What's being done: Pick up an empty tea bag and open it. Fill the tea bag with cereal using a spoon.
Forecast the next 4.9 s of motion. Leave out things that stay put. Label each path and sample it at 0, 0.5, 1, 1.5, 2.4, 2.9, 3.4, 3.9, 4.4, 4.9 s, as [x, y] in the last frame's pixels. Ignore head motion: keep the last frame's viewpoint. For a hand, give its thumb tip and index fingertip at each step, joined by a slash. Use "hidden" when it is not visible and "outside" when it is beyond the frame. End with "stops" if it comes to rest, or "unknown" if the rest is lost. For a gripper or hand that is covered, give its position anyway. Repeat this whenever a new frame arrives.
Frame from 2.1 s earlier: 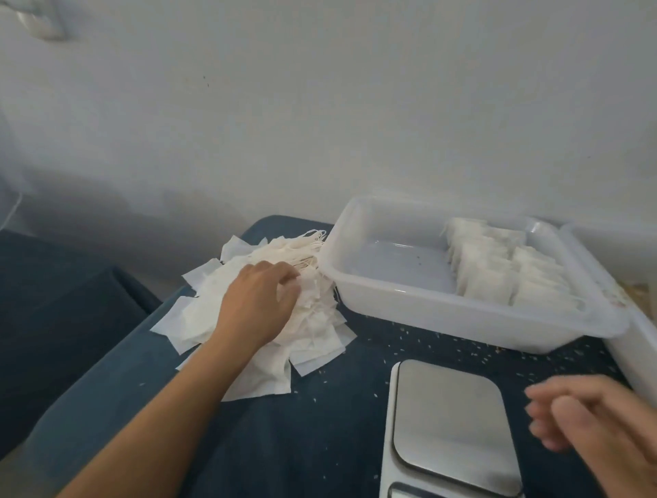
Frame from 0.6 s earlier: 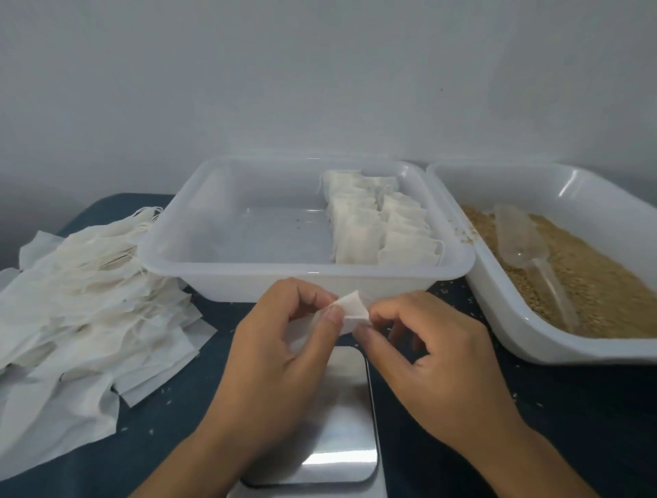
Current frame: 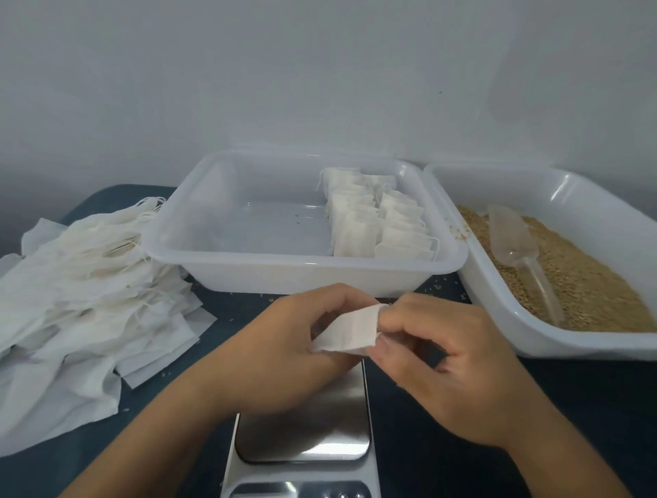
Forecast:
white drawstring tea bag: [349, 331] [371, 327] [368, 310] [407, 319] [398, 314] [387, 305] [365, 302] [349, 304] [367, 320] [371, 323]
clear plastic scoop: [520, 253] [520, 253] [520, 253] [519, 250] [569, 279] [567, 253] [567, 220] [478, 305] [481, 308] [477, 297]
left hand: [364, 345]/[385, 316] [411, 374]/[443, 362] [402, 342]/[390, 312] [434, 339]/[439, 322] [427, 338]/[420, 313] [419, 328]/[404, 302] [389, 318]/[372, 305] [372, 312]/[361, 300] [384, 333]/[372, 315] [397, 341]/[388, 316]
right hand: [372, 335]/[364, 343] [396, 334]/[390, 339] [544, 207]/[533, 212] [508, 275]/[535, 277] [586, 286]/[588, 278] [590, 275]/[593, 282] [636, 230]/[612, 246] [554, 319]/[525, 309] [550, 316]/[527, 305] [536, 287]/[513, 278]

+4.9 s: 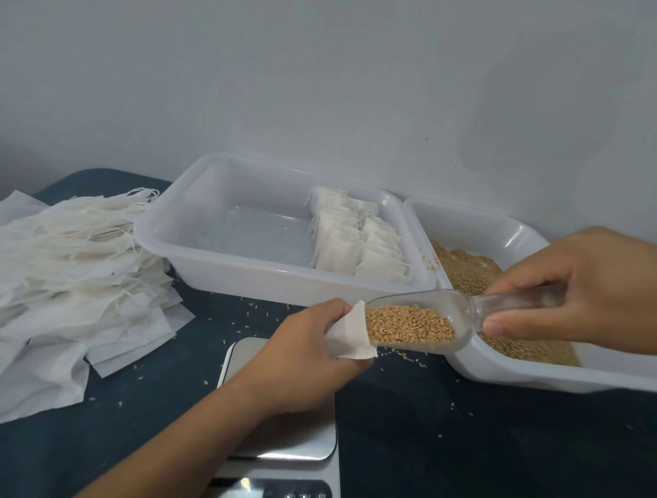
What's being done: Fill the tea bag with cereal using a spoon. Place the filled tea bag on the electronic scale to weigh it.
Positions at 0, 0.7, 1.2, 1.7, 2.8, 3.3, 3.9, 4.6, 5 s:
white drawstring tea bag: [349, 335] [345, 332] [344, 322] [335, 303] [324, 322] [291, 363] [289, 351] stops
clear plastic scoop: [447, 319] [451, 317] [452, 316] [448, 284] [362, 218] [302, 285] [341, 270] hidden hidden
left hand: [371, 353]/[364, 330] [371, 349]/[358, 332] [372, 341]/[359, 320] [373, 337]/[371, 309] [317, 306]/[332, 299] [279, 343]/[282, 347] [216, 278]/[221, 295] unknown
right hand: [494, 315]/[476, 307] [511, 313]/[492, 298] [516, 324]/[491, 309] [486, 323]/[480, 328] [356, 299]/[377, 308] [321, 346]/[337, 347] [353, 317]/[368, 314] unknown

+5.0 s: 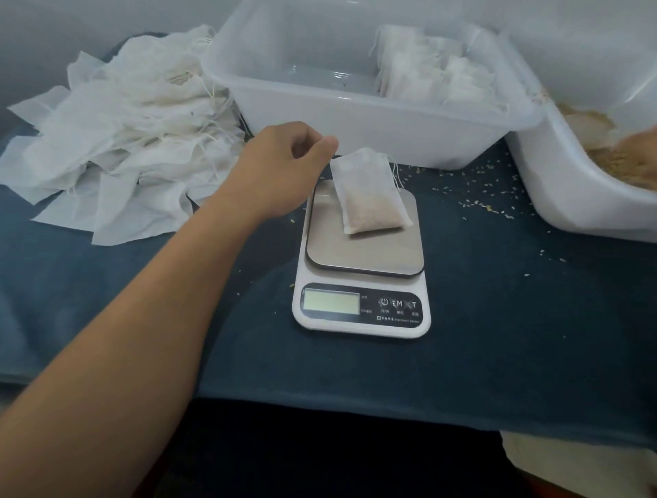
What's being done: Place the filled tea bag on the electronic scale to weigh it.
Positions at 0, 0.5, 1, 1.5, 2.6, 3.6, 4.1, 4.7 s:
white drawstring tea bag: [370, 192] [362, 168] [352, 138] [292, 96] [384, 162] [377, 203] stops

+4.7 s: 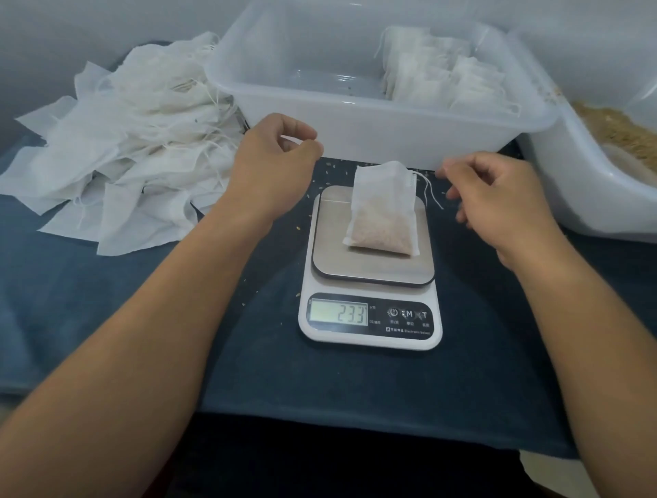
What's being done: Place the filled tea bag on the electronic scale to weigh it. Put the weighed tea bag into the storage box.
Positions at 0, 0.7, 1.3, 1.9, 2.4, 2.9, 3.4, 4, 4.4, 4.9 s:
white drawstring tea bag: [383, 208] [393, 171] [393, 151] [406, 138] [389, 143] [386, 149] [386, 154] [389, 157] [387, 157] [387, 152]
clear plastic scoop: [628, 164] [628, 164] [628, 164] [625, 121] [591, 58] [571, 48] [571, 51] [574, 57] [570, 67] [583, 78]
left hand: [311, 142]/[312, 136] [393, 160]/[383, 101] [420, 176]/[408, 174] [431, 155]/[428, 140] [398, 155]/[393, 135] [386, 160]/[382, 149] [386, 160]/[382, 154] [387, 163]/[387, 153] [393, 160]/[388, 152] [393, 155]/[385, 158]
right hand: [449, 158]/[437, 174] [424, 145]/[425, 156] outside [645, 117]/outside outside outside outside outside outside outside

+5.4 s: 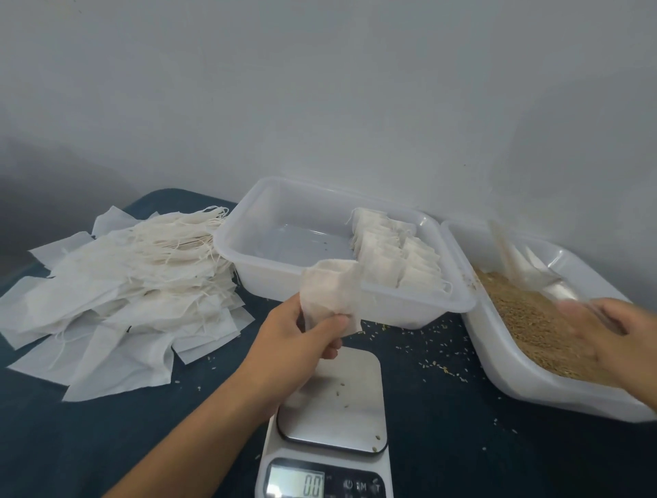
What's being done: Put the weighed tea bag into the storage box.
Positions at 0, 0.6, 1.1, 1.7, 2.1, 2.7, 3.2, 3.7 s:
white drawstring tea bag: [331, 297] [316, 287] [302, 284] [299, 283] [359, 367] [340, 361] stops
clear plastic scoop: [539, 275] [544, 349] stops
left hand: [345, 319]/[345, 306] [321, 294]/[324, 294] [309, 288]/[310, 285] [312, 289]/[310, 287] [350, 356]/[335, 381] [287, 292]/[282, 302] [247, 266]/[245, 278] [282, 282]/[282, 291]
right hand: [571, 300]/[571, 333] [434, 342]/[410, 327] [417, 325]/[406, 315] [356, 313]/[350, 302] [375, 348]/[373, 352] [402, 320]/[400, 327] [420, 314]/[409, 336] [345, 334]/[353, 346]

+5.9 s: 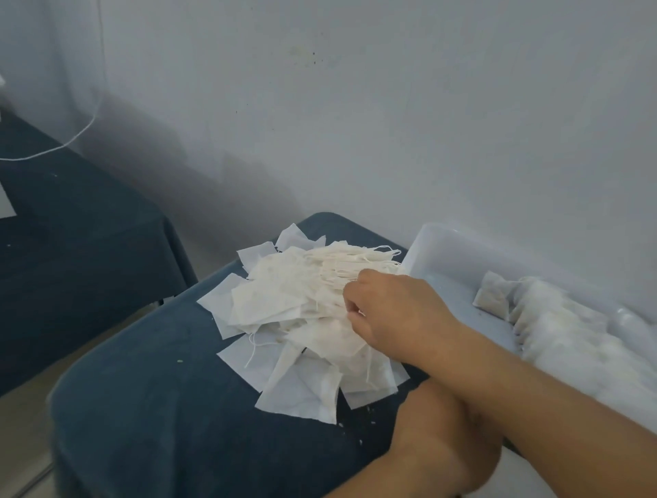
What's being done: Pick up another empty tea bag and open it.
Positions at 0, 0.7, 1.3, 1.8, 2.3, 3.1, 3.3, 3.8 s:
white drawstring tea bag: hidden hidden [548, 382] [521, 417] [561, 440] [577, 488] [587, 488] [582, 491]

